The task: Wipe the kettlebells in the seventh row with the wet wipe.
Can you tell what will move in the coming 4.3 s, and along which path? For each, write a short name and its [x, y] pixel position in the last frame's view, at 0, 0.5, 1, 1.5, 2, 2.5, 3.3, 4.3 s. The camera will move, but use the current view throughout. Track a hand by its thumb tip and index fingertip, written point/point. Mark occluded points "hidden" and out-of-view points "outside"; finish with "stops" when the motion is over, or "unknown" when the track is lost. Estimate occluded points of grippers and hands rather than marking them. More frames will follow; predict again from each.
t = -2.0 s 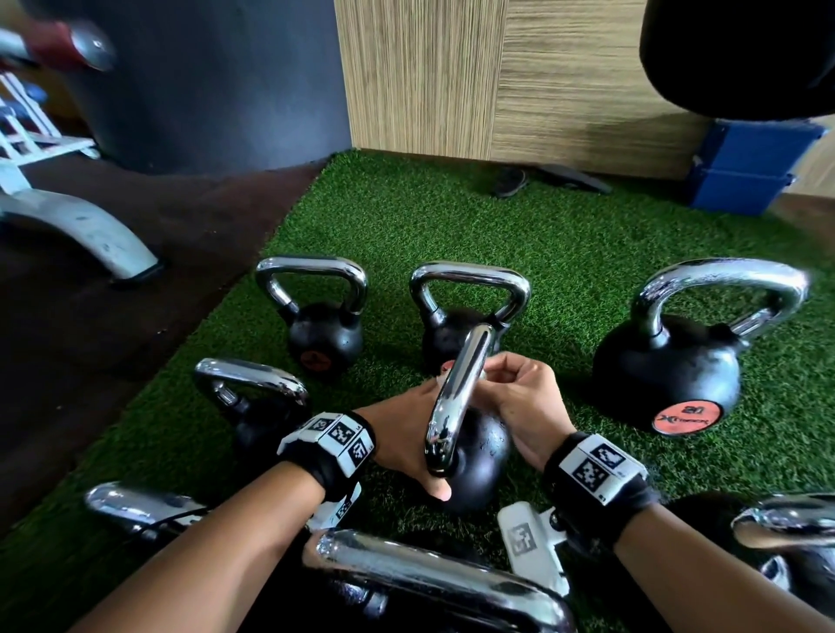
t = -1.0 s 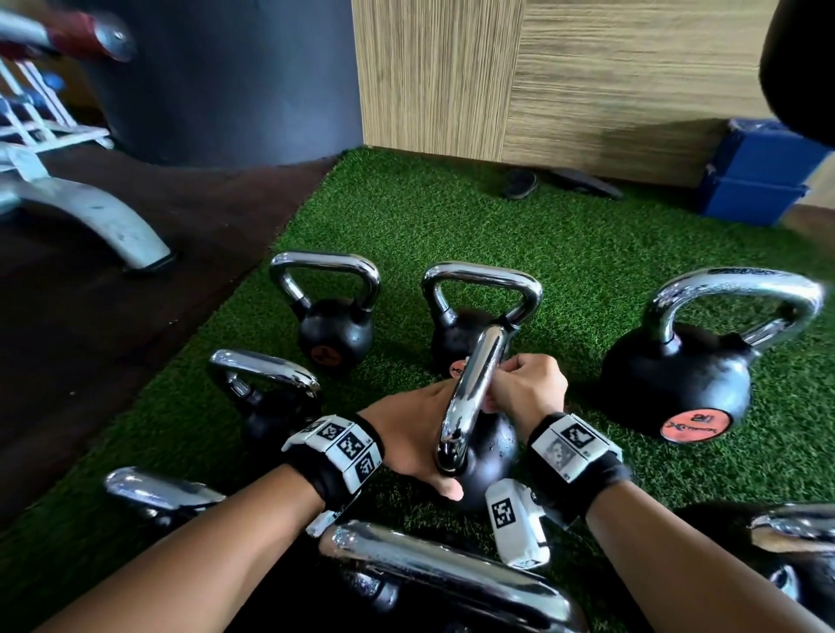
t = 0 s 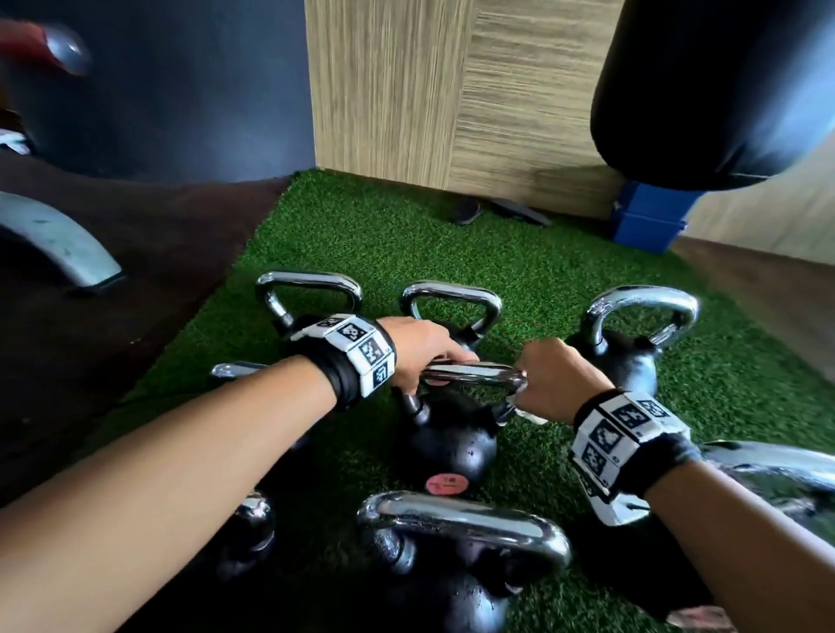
crumpled white wet wipe: [528, 415] [519, 406] [503, 483] [484, 517] [497, 524] [576, 558] [543, 594] [484, 501]
small black kettlebell with chrome handle: [450, 428] [442, 427] [469, 438] stops
medium black kettlebell with chrome handle: [454, 574] [454, 574] [454, 574] [438, 570] [436, 559] [440, 560] [440, 552] outside
left hand: [418, 412]/[481, 365] [361, 382]/[411, 367] [391, 609]/[383, 534] [438, 628]/[413, 504] [427, 606]/[406, 509] [435, 617]/[407, 507] outside/[392, 530] [480, 501]/[484, 477]
right hand: [524, 393]/[535, 388] [500, 411]/[496, 391] [493, 499]/[484, 470] [480, 507]/[475, 487] [519, 519]/[500, 509] [567, 559]/[565, 556] [534, 594]/[533, 594] [527, 558]/[572, 450]

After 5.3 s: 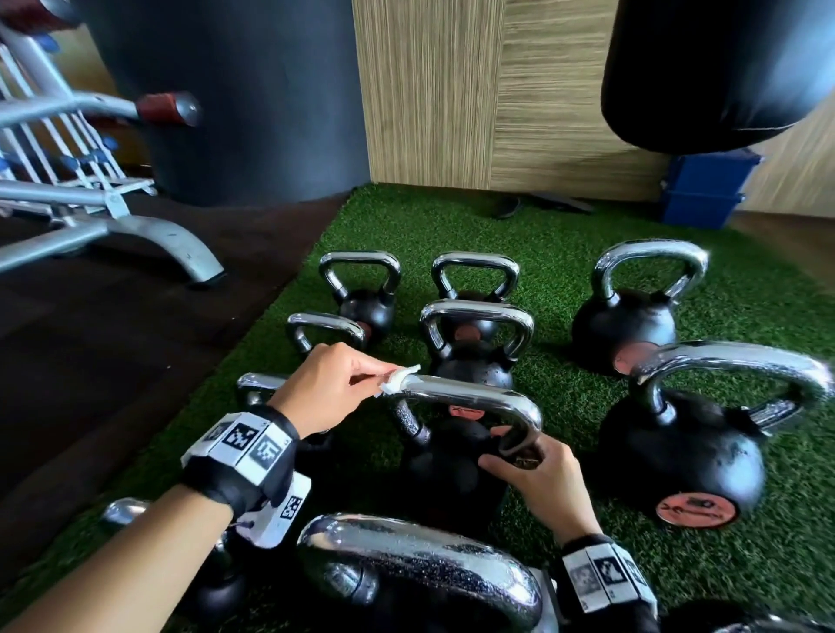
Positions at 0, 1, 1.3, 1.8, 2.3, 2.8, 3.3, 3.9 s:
crumpled white wet wipe: [398, 380] [408, 403] [449, 385] [449, 388] [454, 348] [452, 416] [440, 488] [428, 441]
left hand: [387, 381]/[406, 366] [414, 405]/[399, 420] [451, 384]/[429, 388] [448, 403]/[455, 398] [452, 358]/[459, 353] [442, 419]/[445, 408] [439, 469]/[443, 459] [422, 437]/[428, 429]
right hand: [481, 464]/[497, 449] [501, 507]/[510, 489] [486, 500]/[469, 491] [456, 435]/[472, 416] [465, 435]/[482, 413] [466, 434]/[481, 412] [466, 434]/[480, 411] [491, 410]/[501, 388]

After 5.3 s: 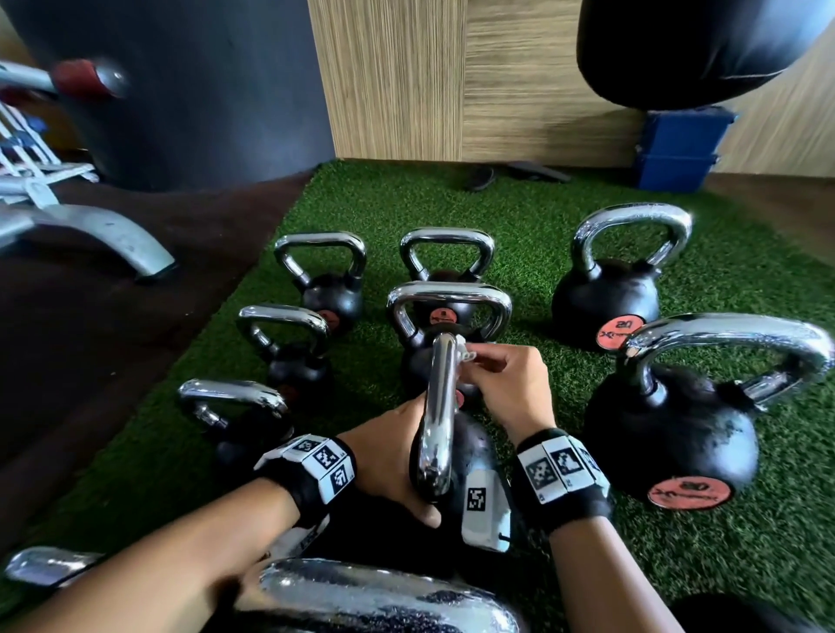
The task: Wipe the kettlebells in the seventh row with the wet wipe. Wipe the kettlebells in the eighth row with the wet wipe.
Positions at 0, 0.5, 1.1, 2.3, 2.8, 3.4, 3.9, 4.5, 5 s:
crumpled white wet wipe: [465, 352] [460, 370] [447, 464] [440, 461] [450, 432] [456, 397] [463, 360] hidden hidden
left hand: [446, 521]/[460, 405] [424, 517]/[454, 407] [428, 518]/[449, 441] [424, 523]/[454, 411] [427, 521]/[471, 420] [423, 522]/[454, 402] [422, 524]/[461, 413] [394, 475]/[433, 407] [453, 471]/[415, 416]
right hand: [453, 365]/[454, 347] [470, 382]/[461, 355] [452, 480]/[453, 454] [429, 470]/[414, 465] [429, 448]/[414, 419] [433, 418]/[450, 394] [454, 371]/[463, 364] [447, 379]/[462, 366] [441, 362]/[433, 341]

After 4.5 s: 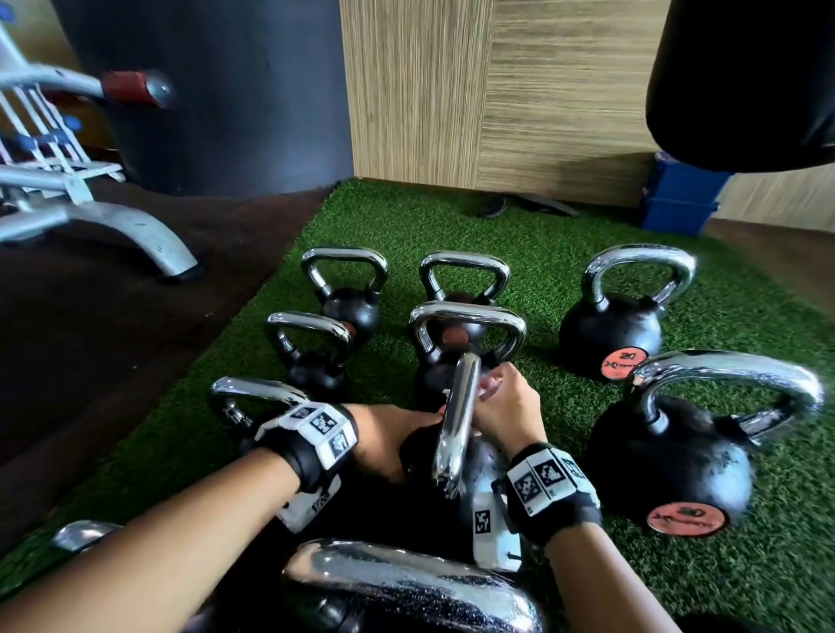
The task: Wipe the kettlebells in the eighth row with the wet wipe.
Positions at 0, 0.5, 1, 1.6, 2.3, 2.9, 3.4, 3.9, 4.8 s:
crumpled white wet wipe: hidden hidden [526, 431] [499, 505] [422, 590] outside outside outside [397, 606]
medium black kettlebell with chrome handle: [459, 454] [457, 455] [453, 466] [447, 483] stops
large black kettlebell with chrome handle: [411, 604] [411, 604] [411, 604] [411, 604] [408, 632] outside outside outside outside
left hand: [411, 482]/[449, 420] [475, 477]/[440, 425] [391, 421]/[492, 397] [276, 507]/[354, 444] outside/[394, 563] outside/[396, 566] outside/[386, 564] [323, 525]/[366, 465] [398, 593]/[425, 538]
right hand: [465, 394]/[479, 384] [464, 378]/[456, 358] [521, 440]/[524, 435] [491, 515]/[485, 489] [407, 603]/[399, 578] outside outside outside outside/[473, 631]

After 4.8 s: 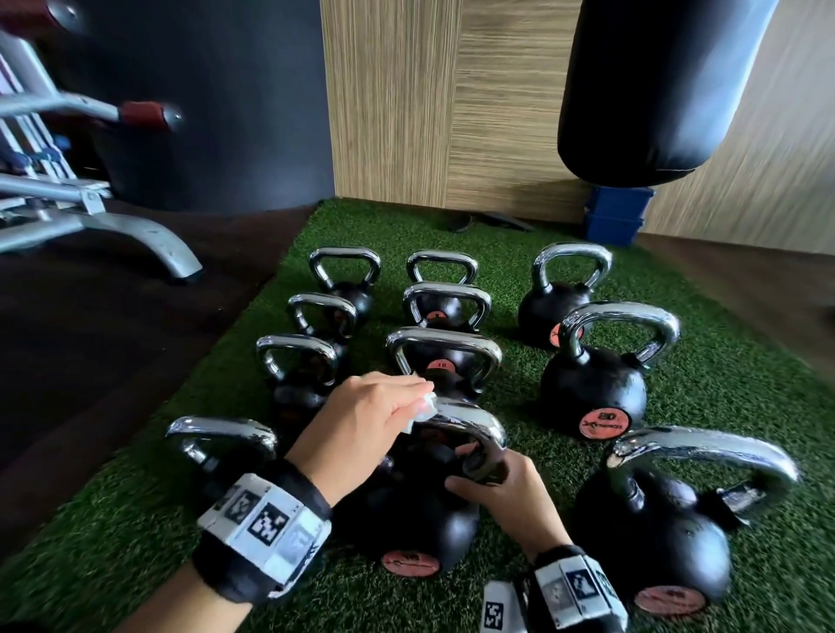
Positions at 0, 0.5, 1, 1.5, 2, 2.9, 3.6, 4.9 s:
crumpled white wet wipe: [423, 409] [353, 414] [350, 454] [392, 399] [401, 394] [421, 382] [402, 480] [425, 375]
left hand: [424, 399]/[436, 376] [347, 410]/[357, 390] [347, 454]/[355, 438] [399, 407]/[388, 420] [407, 408]/[406, 415] [414, 389]/[412, 380] [397, 489]/[404, 467] [392, 404]/[419, 376]
right hand: [446, 487]/[462, 467] [446, 487]/[462, 468] [445, 488]/[464, 471] [447, 547]/[452, 522] [416, 461]/[431, 437] [416, 454]/[432, 419] [417, 460]/[433, 424] [421, 391]/[427, 373]

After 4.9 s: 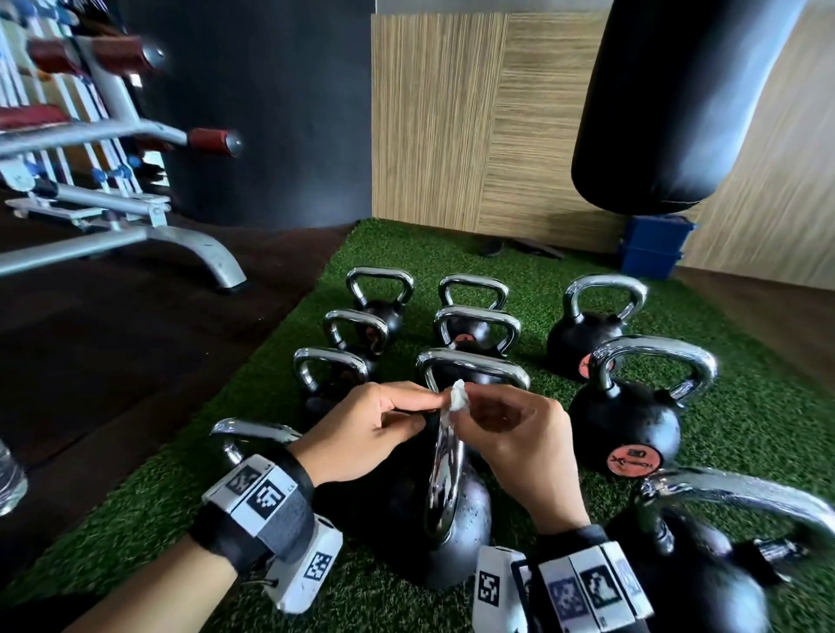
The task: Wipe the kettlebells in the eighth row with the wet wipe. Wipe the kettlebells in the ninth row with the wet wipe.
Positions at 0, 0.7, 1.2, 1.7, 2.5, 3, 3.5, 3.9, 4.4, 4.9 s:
crumpled white wet wipe: [457, 397] [483, 442] [473, 423] [468, 403] [440, 472] [431, 517] [442, 486] [450, 463] [459, 435] [473, 416]
left hand: [423, 422]/[450, 397] [457, 544]/[458, 446] [437, 553]/[453, 449] [438, 552]/[447, 447] [439, 552]/[472, 450] [432, 554]/[433, 510] [427, 549]/[445, 454] [431, 548]/[449, 454] [437, 557]/[447, 447] [434, 553]/[431, 441]
right hand: [452, 411]/[459, 394] [480, 446]/[484, 444] [474, 416]/[475, 406] [476, 410]/[476, 388] [437, 492]/[454, 472] [428, 522]/[425, 499] [428, 501]/[415, 498] [430, 470]/[410, 462] [439, 452]/[450, 433] [459, 427]/[478, 415]

